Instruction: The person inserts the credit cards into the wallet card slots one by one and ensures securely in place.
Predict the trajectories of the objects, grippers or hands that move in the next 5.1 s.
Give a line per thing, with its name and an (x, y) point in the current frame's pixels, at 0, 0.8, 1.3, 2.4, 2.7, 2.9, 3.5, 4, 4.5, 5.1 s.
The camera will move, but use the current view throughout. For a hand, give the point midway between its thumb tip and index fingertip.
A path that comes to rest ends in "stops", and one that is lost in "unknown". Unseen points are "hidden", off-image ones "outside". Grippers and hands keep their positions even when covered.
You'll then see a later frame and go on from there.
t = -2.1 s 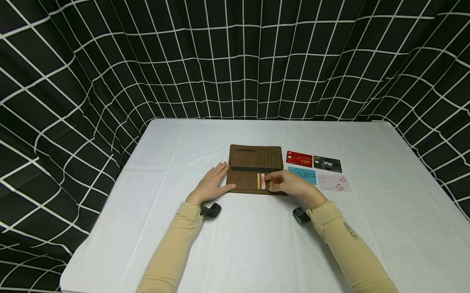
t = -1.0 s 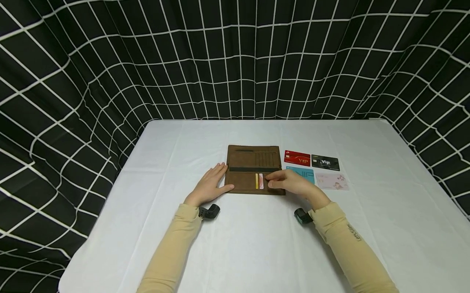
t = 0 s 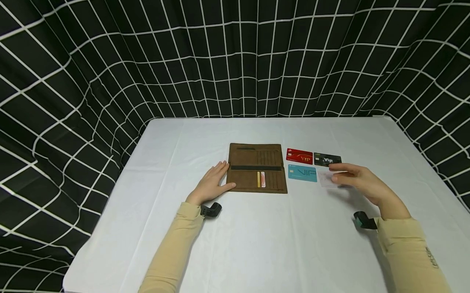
pale pink floral card: (329, 179) (329, 179) (336, 180) (336, 181) (335, 181) (335, 180) (335, 180) (326, 175) (307, 173) (286, 175)
right hand: (336, 173) (349, 175) (347, 178) (348, 183) (347, 182) (348, 180) (350, 177) (340, 173) (321, 171) (300, 174)

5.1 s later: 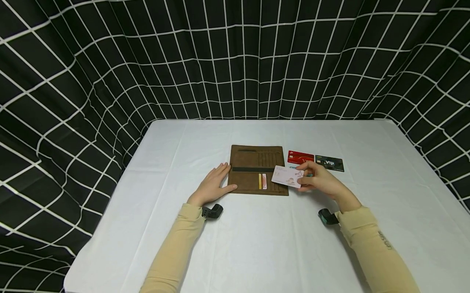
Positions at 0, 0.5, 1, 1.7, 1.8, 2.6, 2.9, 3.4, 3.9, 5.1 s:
pale pink floral card: (288, 177) (283, 176) (282, 176) (281, 180) (280, 181) (280, 182) (279, 181) (278, 181) (276, 181) (272, 181)
right hand: (302, 177) (296, 175) (296, 175) (293, 178) (293, 179) (293, 180) (292, 178) (289, 179) (289, 178) (283, 180)

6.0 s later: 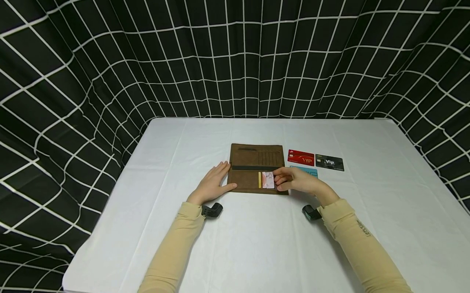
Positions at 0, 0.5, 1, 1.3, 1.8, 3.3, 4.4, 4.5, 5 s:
right hand: (279, 181) (278, 182) (278, 185) (277, 185) (277, 186) (291, 177) (311, 170) stops

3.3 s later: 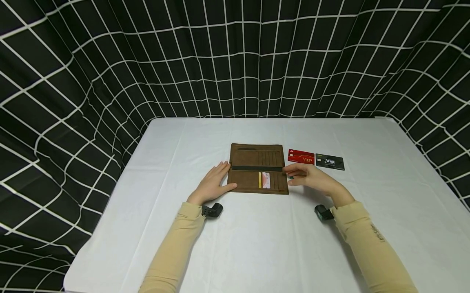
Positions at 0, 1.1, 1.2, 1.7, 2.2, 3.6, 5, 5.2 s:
teal VIP card: (292, 177) (292, 177) (292, 177) (292, 177) (305, 175) stops
right hand: (291, 177) (311, 169) (312, 170) (315, 171) (317, 172) (319, 176) (318, 168) (318, 167)

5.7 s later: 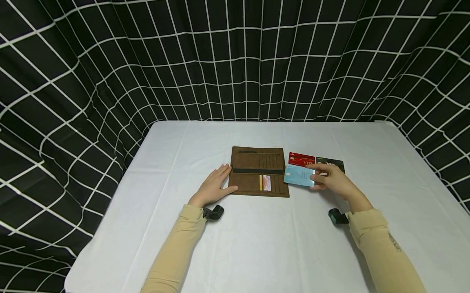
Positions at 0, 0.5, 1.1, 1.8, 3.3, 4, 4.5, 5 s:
teal VIP card: (300, 176) (292, 179) (289, 177) (286, 177) (285, 184) (284, 183) stops
right hand: (313, 172) (305, 176) (303, 173) (300, 174) (298, 179) (295, 177) stops

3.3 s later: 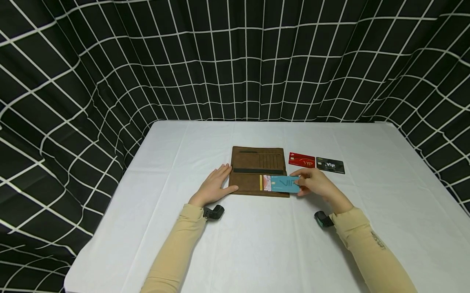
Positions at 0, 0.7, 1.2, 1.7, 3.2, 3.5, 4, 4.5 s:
teal VIP card: (286, 184) (284, 183) (282, 183) (281, 183) (280, 183) (278, 183) stops
right hand: (299, 179) (296, 177) (291, 177) (292, 178) (292, 183) (291, 182) stops

